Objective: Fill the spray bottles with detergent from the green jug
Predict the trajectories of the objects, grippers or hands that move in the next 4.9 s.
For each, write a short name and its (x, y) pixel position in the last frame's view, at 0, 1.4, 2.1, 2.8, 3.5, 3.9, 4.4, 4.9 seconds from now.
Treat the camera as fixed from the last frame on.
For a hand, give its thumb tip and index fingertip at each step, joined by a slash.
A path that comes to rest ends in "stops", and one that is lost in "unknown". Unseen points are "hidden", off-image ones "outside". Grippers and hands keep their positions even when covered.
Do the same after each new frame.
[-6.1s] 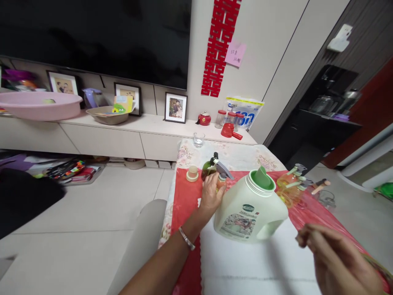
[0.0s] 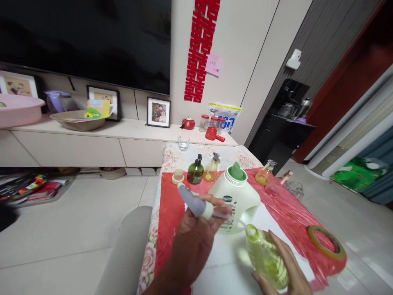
yellow ribbed spray bottle body: hidden (263, 173) (261, 168) (269, 153) (277, 242) (256, 253) (237, 250) (228, 265)
grey and pale green spray head with tube: (196, 204) (203, 224) (203, 223) (203, 223) (170, 197) (180, 202) (200, 215) (202, 213)
left hand: (206, 214)/(210, 202) (207, 239)/(212, 229) (210, 237)/(212, 226) (209, 236)/(212, 227) (177, 200)/(178, 194) (189, 211)/(192, 200) (212, 229)/(217, 217) (206, 227)/(215, 218)

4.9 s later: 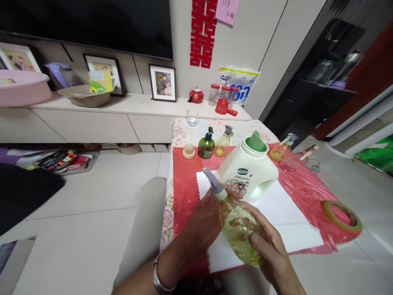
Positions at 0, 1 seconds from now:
yellow ribbed spray bottle body: (240, 230) (236, 219)
grey and pale green spray head with tube: (215, 184) (208, 179)
left hand: (220, 197)/(228, 190) (213, 185)/(219, 181)
right hand: (252, 231)/(242, 203) (256, 231)/(251, 203)

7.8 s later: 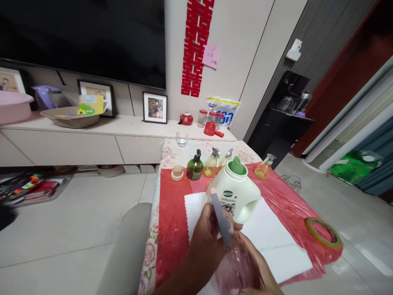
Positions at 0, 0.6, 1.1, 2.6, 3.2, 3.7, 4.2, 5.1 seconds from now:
pink spray bottle body: (235, 269) (289, 218) (269, 172) (261, 161) (263, 143) (262, 137) (268, 164) (255, 243)
grey and pink spray head with tube: (221, 218) (192, 204) (193, 210) (193, 210) (192, 209) (192, 209) (190, 210) (177, 207)
left hand: (243, 235)/(228, 219) (197, 212)/(197, 205) (201, 218)/(202, 210) (200, 217)/(202, 210) (200, 217)/(202, 211) (199, 216)/(202, 211) (198, 216)/(199, 210) (187, 216)/(186, 209)
right hand: outside/(230, 228) (283, 228)/(289, 188) (265, 184)/(261, 151) (263, 170)/(245, 155) (256, 161)/(239, 156) (258, 154)/(241, 156) (275, 169)/(255, 150) (260, 254)/(247, 222)

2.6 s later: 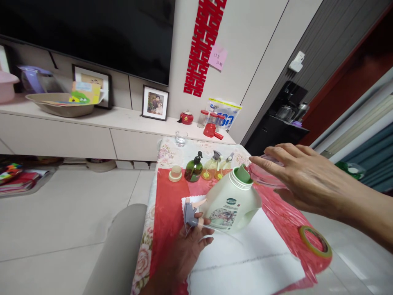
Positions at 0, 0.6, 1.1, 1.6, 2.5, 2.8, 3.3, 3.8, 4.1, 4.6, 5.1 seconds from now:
pink spray bottle body: (268, 170) (272, 153) (274, 147) (276, 174) (254, 254) (237, 259) (218, 262) (206, 256) (204, 248) (204, 261) (210, 265)
grey and pink spray head with tube: (192, 216) (192, 215) (191, 215) (190, 216) (177, 213) (195, 228) (184, 229) (174, 226) (168, 217) (170, 214) (172, 220)
left hand: (201, 224)/(201, 216) (200, 224)/(201, 216) (200, 223)/(201, 217) (199, 223)/(198, 215) (188, 224)/(186, 215) (209, 240)/(207, 228) (194, 243)/(198, 232) (180, 236)/(186, 230) (175, 229)/(181, 223) (176, 229)/(181, 220) (181, 234)/(187, 226)
right hand: (270, 180)/(252, 163) (265, 171)/(247, 163) (269, 164)/(249, 165) (283, 180)/(263, 159) (259, 265)/(247, 230) (241, 275)/(231, 235) (219, 279)/(215, 236) (206, 268)/(204, 242) (210, 270)/(214, 236) (223, 256)/(220, 227) (228, 243)/(212, 238)

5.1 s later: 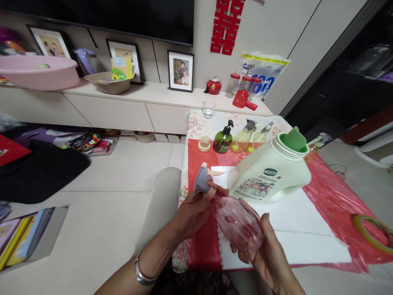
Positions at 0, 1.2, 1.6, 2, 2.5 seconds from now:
pink spray bottle body: (238, 224) (237, 217) (233, 220) (231, 213) (227, 212)
right hand: (260, 211)/(241, 203) (250, 224)/(257, 203) (250, 230)/(248, 207) (253, 227)/(239, 207) (244, 217)/(231, 242)

